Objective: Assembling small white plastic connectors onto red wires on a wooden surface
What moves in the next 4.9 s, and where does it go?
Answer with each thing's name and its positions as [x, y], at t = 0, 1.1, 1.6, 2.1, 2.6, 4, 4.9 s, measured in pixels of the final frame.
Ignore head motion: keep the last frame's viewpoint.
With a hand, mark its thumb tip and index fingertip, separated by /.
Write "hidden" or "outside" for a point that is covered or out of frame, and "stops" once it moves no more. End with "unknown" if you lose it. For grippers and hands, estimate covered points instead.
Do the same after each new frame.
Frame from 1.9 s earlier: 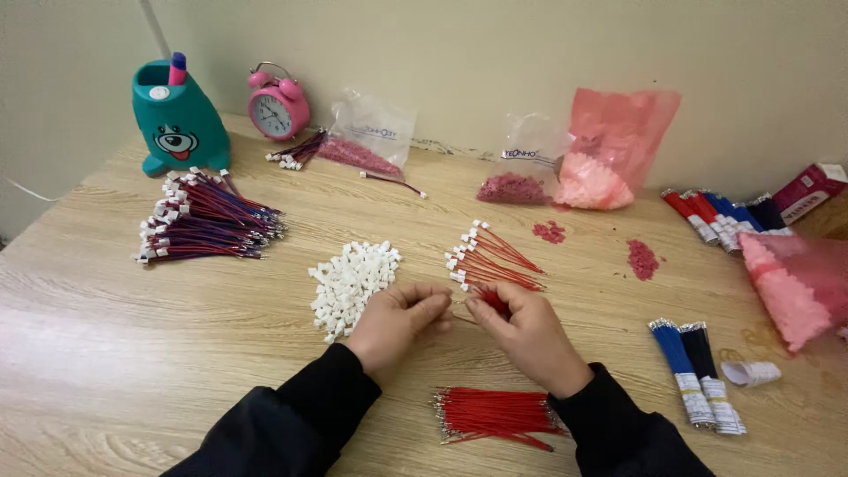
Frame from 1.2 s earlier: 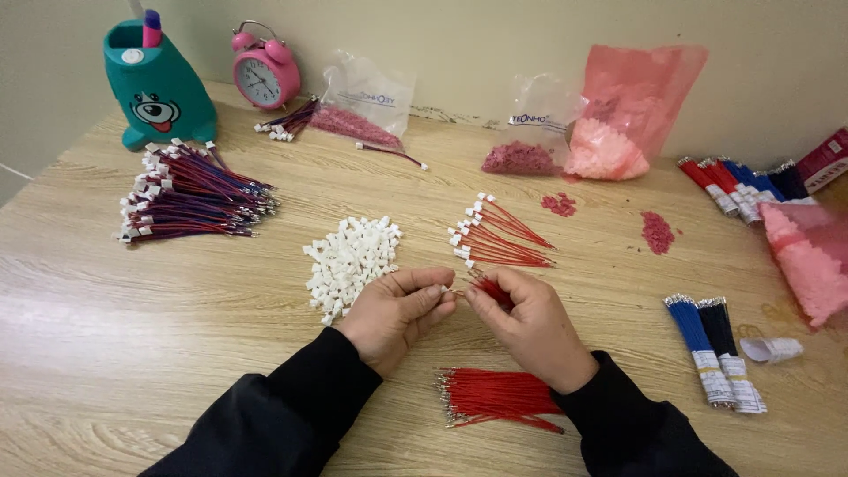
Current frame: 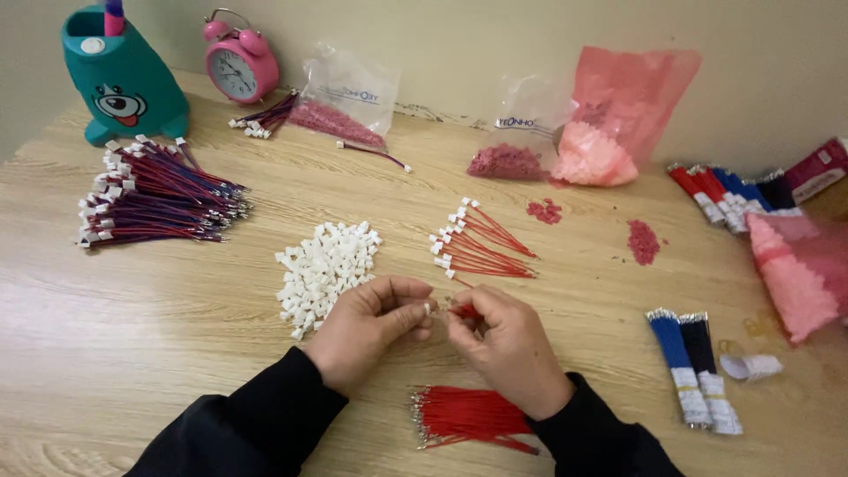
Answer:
small bunch of red wires: [465, 307] [444, 308] [451, 309] [449, 316] [461, 310] [454, 318] [448, 308]
left hand: [424, 313]/[427, 296] [370, 283]/[363, 281] [380, 281]/[372, 287] [421, 315]/[430, 312] [424, 313]/[428, 318] [418, 314]/[426, 303] [359, 291]/[360, 281]
right hand: [451, 321]/[450, 318] [449, 309]/[445, 290] [441, 317]/[439, 321] [435, 321]/[428, 320] [440, 321]/[445, 327] [440, 327]/[442, 329] [462, 304]/[455, 295]

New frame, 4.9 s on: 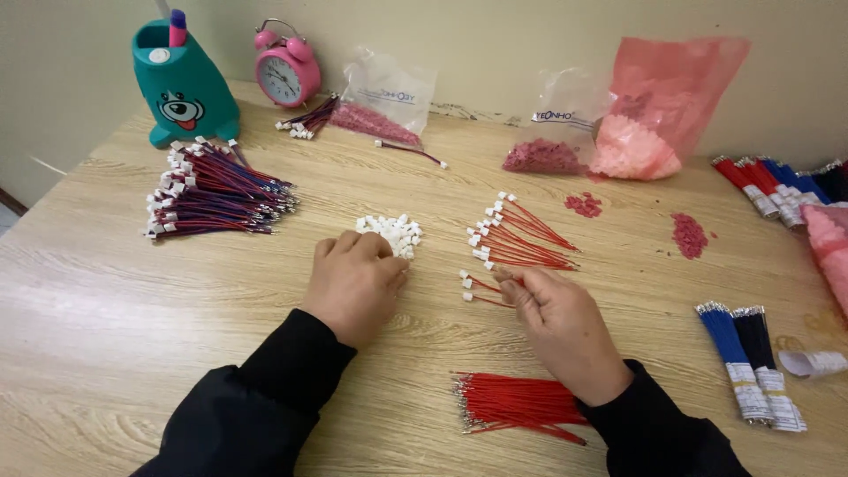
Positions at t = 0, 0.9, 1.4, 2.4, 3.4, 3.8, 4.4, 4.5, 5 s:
left hand: [403, 276]/[404, 268] [433, 284]/[427, 280] [471, 297]/[478, 296] [468, 296]/[470, 300] [464, 306]/[466, 285] [458, 300]/[461, 284] [459, 302]/[460, 283] [462, 302]/[459, 285] [467, 305]/[468, 293]
right hand: [508, 286]/[499, 279] [491, 296]/[484, 295] [484, 302]/[479, 305] [488, 296]/[483, 295] [487, 298]/[493, 311] [486, 301]/[489, 309] [488, 303]/[495, 313] [486, 302]/[491, 313] [481, 307]/[476, 307]

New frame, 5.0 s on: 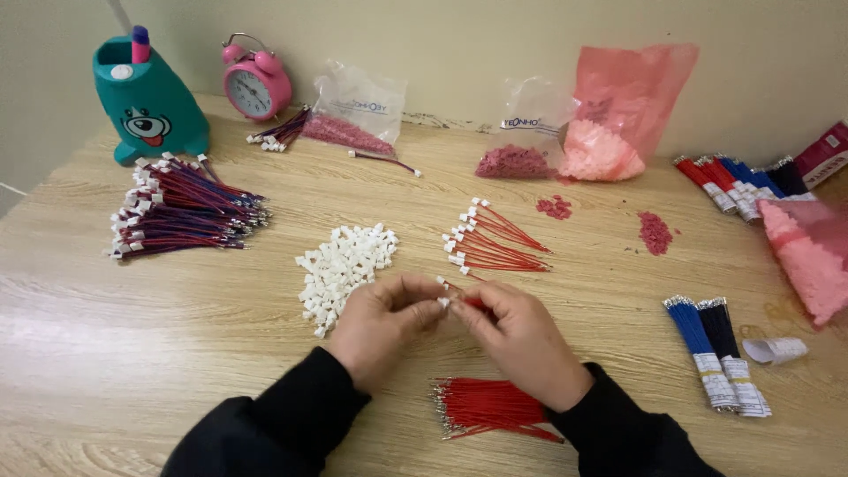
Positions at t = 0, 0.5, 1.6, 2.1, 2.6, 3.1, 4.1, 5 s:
left hand: [442, 309]/[443, 297] [380, 298]/[376, 282] [441, 306]/[445, 305] [422, 294]/[435, 283] [428, 296]/[437, 289] [432, 303]/[436, 291] [372, 310]/[370, 298] [374, 311]/[373, 311]
right hand: [454, 310]/[449, 311] [478, 277]/[468, 283] [454, 310]/[452, 313] [455, 309]/[450, 303] [454, 310]/[446, 308] [458, 312]/[465, 324] [479, 287]/[475, 283] [459, 304]/[456, 303]

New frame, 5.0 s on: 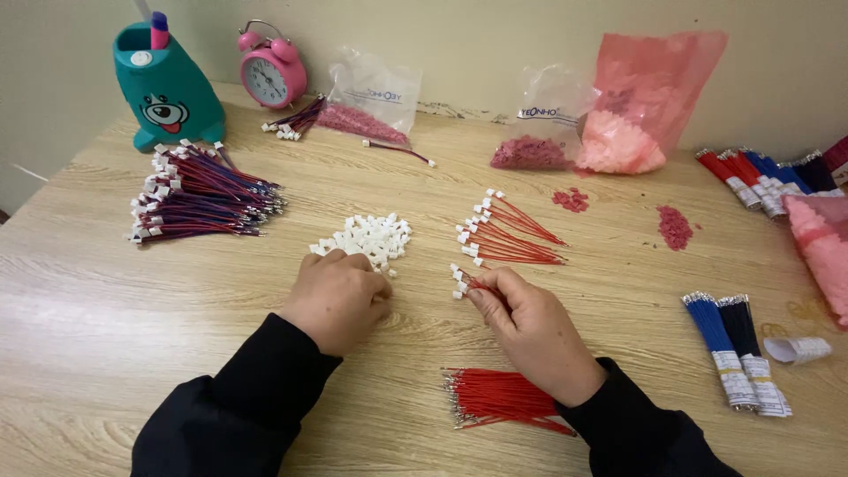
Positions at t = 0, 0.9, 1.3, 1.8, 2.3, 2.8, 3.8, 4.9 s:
left hand: [387, 302]/[385, 302] [447, 309]/[450, 295] [448, 303]/[450, 304] [441, 300]/[445, 284] [436, 292]/[450, 283] [439, 296]/[450, 285] [454, 297]/[464, 292] [403, 306]/[403, 289]
right hand: [473, 296]/[470, 296] [463, 306]/[459, 308] [463, 305]/[462, 308] [466, 303]/[469, 306] [466, 303]/[458, 296] [465, 305]/[457, 299] [466, 309]/[473, 319] [469, 300]/[470, 298]

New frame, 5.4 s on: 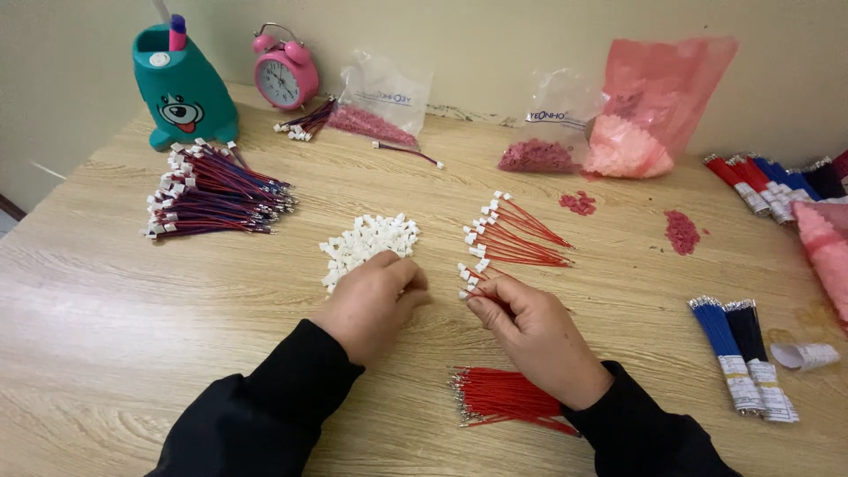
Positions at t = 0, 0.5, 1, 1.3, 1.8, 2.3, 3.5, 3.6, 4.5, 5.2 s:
left hand: [427, 295]/[418, 291] [463, 300]/[462, 309] [450, 303]/[454, 291] [446, 299]/[450, 280] [450, 305]/[454, 283] [456, 306]/[459, 284] [422, 293]/[417, 290] [435, 292]/[439, 287] [449, 292]/[456, 281] [456, 297]/[464, 288]

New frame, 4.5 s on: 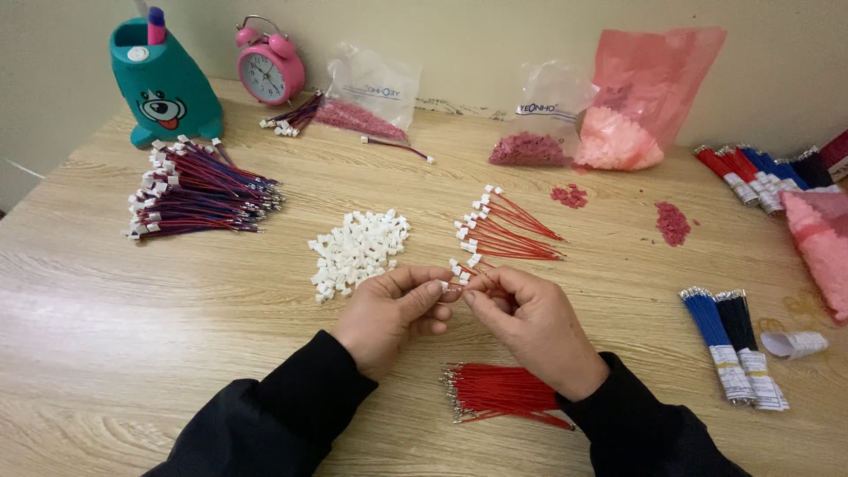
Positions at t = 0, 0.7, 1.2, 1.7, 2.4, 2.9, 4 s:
left hand: [440, 289]/[448, 277] [447, 294]/[456, 285] [396, 260]/[397, 252] [388, 308]/[388, 294] [405, 290]/[398, 290] [436, 284]/[444, 274] [440, 281]/[443, 288]
right hand: [469, 297]/[467, 303] [470, 303]/[466, 307] [487, 275]/[478, 278] [492, 273]/[492, 266] [471, 291]/[465, 285] [467, 297]/[464, 299] [474, 301]/[468, 298]

